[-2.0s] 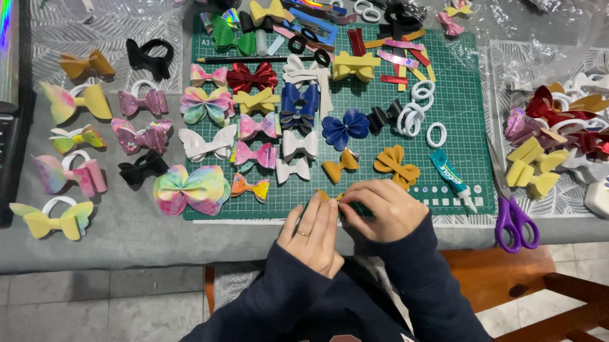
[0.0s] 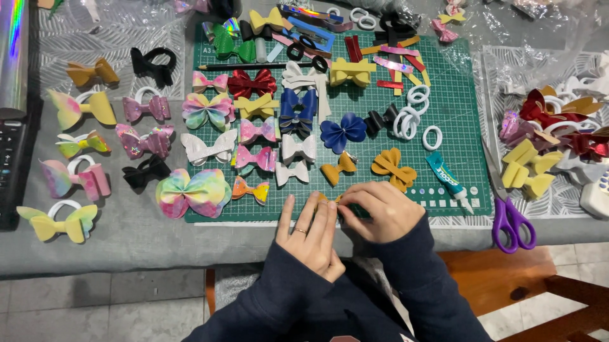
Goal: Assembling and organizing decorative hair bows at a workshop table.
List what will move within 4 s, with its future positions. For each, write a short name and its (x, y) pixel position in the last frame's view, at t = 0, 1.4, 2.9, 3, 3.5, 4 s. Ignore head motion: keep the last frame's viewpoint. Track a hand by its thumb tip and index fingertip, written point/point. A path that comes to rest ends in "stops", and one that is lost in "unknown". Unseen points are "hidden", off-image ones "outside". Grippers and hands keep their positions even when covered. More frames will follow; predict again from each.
right hand: (342, 207)/(346, 200) (348, 233)/(348, 207) stops

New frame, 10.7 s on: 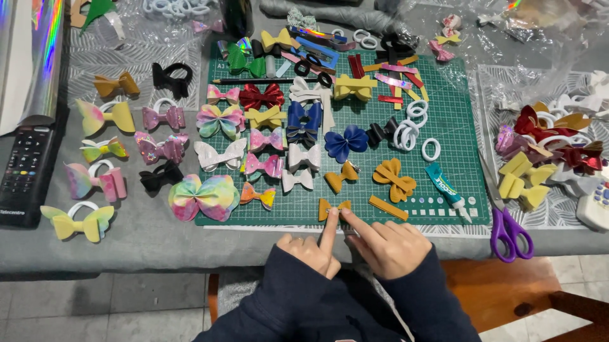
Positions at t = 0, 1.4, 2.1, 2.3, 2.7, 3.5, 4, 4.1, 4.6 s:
right hand: (352, 237)/(347, 205) (354, 236)/(349, 209) (352, 236)/(346, 206) (352, 237)/(346, 207) (352, 240)/(347, 208) (353, 239)/(349, 208) (353, 239)/(350, 208) (353, 239)/(350, 208) (389, 144)/(391, 113)

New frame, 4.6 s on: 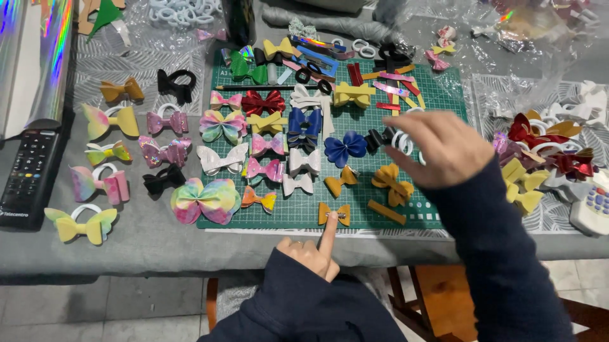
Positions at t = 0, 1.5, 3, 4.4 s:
mustard butterfly-shaped bow: (392, 184) (392, 184) (388, 185) (357, 118)
right hand: (386, 148)/(389, 118) (364, 107)/(359, 65) (402, 195)/(409, 176) (371, 119)/(374, 109)

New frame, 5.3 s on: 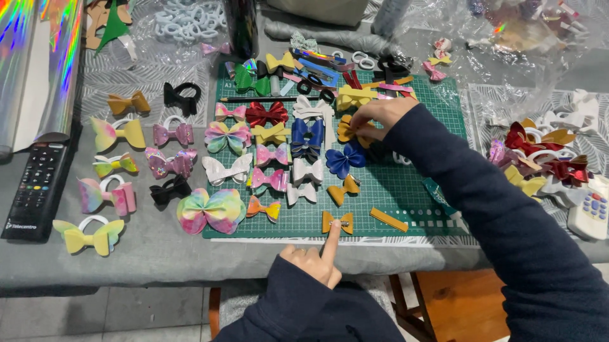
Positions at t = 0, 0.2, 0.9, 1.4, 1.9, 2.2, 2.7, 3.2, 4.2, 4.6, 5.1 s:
dark blue strip: hidden hidden hidden hidden (317, 59) (317, 59) (319, 60) (315, 57) (388, 156) (393, 177) (397, 176)
right hand: (360, 136)/(356, 126) (359, 136)/(355, 125) (357, 133)/(354, 125) (374, 63)/(378, 51) (346, 52)/(349, 43) (339, 62)/(340, 46) (337, 58)/(339, 47) (333, 64)/(333, 49) (421, 161)/(413, 151) (426, 186)/(419, 173) (388, 216)/(388, 201)

